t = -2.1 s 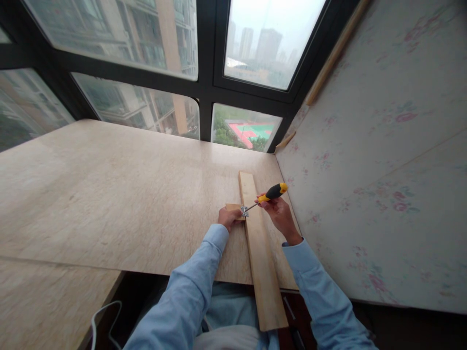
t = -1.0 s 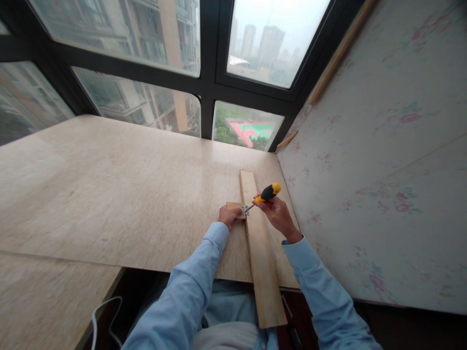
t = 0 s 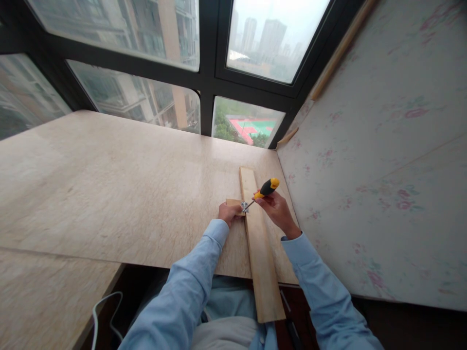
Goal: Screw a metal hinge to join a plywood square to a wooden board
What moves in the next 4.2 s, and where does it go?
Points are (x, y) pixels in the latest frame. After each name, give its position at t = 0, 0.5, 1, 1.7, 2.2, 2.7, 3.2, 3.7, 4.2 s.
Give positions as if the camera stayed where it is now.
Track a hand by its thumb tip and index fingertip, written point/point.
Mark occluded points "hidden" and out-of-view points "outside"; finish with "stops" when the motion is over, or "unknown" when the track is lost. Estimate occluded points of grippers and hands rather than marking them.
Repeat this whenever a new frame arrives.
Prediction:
right hand: (257, 200)/(258, 193) (250, 193)/(257, 185) (250, 196)/(259, 185) (253, 196)/(260, 179) (258, 195)/(262, 179) (252, 199)/(257, 179) (249, 195)/(260, 178) (249, 196)/(260, 182) (250, 196)/(261, 185)

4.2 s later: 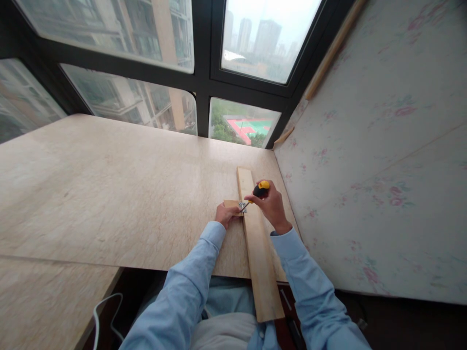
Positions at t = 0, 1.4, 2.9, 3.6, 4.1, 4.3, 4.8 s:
yellow and black screwdriver: (258, 193) (276, 198) (286, 215) (275, 218) stops
left hand: (241, 209)/(238, 204) (239, 209)/(232, 203) (239, 208)/(242, 206) (239, 221)/(242, 205) (239, 218)/(243, 200) stops
right hand: (247, 196)/(257, 185) (273, 189)/(277, 191) (290, 201)/(287, 205) (279, 206)/(274, 208) stops

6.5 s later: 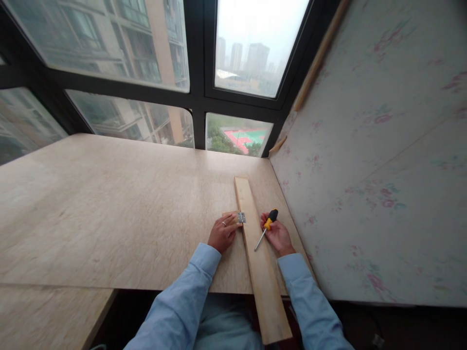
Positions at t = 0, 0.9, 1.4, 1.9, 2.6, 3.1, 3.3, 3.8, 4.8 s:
yellow and black screwdriver: (268, 224) (280, 242) (281, 249) (279, 231) (278, 213) (279, 217) stops
plywood square with metal hinge: (231, 219) (231, 220) (230, 217) (227, 217) (227, 217) (227, 217) (228, 215) (232, 210) (247, 215)
long wooden board: (257, 255) (256, 251) (254, 248) (250, 249) stops
left hand: (234, 229)/(241, 225) (265, 303)/(258, 298) (263, 309)/(258, 293) (256, 309)/(252, 297) (233, 282)/(229, 285) (219, 227)/(211, 210) (220, 225)/(220, 205) (230, 216)/(227, 194) (238, 226)/(236, 213)
right hand: (269, 224)/(269, 215) (276, 230)/(276, 225) (277, 244)/(276, 236) unknown

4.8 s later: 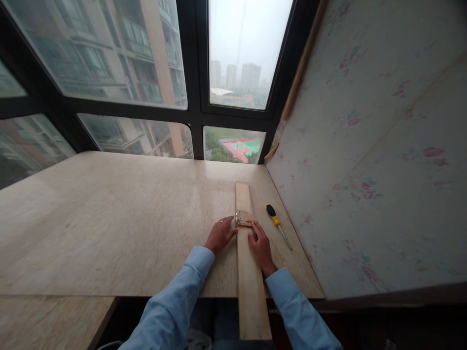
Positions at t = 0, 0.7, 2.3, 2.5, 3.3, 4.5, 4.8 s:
plywood square with metal hinge: (244, 219) (246, 218) (246, 218) (246, 218) (246, 214) (232, 216) (229, 216)
left hand: (236, 230)/(235, 218) (236, 229)/(236, 220) (237, 226)/(234, 215) (241, 222)/(234, 208) (239, 218)/(239, 212) unknown

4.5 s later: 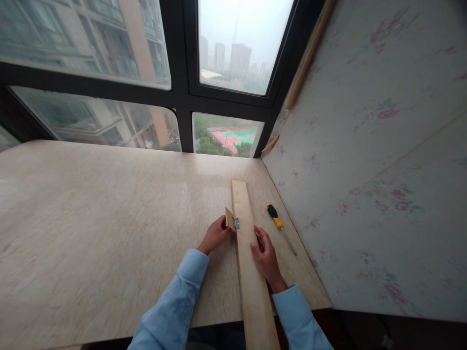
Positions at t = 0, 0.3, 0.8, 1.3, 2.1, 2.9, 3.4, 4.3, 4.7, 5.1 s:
right hand: (253, 242)/(255, 227) (253, 242)/(255, 227) (253, 242)/(256, 227) (254, 242)/(255, 227) (254, 242)/(255, 227) (232, 225)/(228, 216) (232, 227)/(230, 218) (233, 227)/(231, 219) (233, 227)/(232, 216) (235, 225)/(236, 214)

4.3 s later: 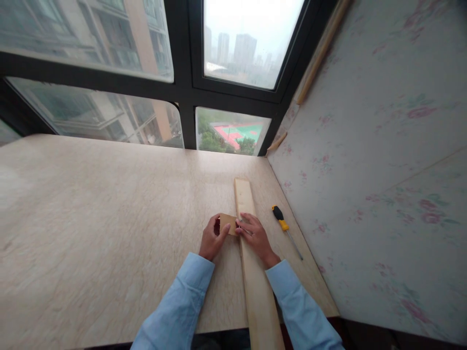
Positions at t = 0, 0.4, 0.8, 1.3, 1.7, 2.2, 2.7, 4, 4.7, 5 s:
left hand: (229, 225)/(223, 216) (220, 225)/(217, 214) (219, 225)/(221, 218) (219, 225)/(220, 219) (216, 225)/(216, 217) (217, 229)/(217, 219) (221, 231)/(218, 218) (222, 234)/(224, 228) stops
right hand: (237, 229)/(235, 220) (238, 229)/(237, 218) (240, 228)/(241, 216) (275, 236)/(270, 244) (276, 240)/(273, 252) (275, 242)/(272, 254) (273, 244)/(271, 255) (238, 238)/(241, 218) (248, 234)/(251, 219) (275, 235)/(273, 230)

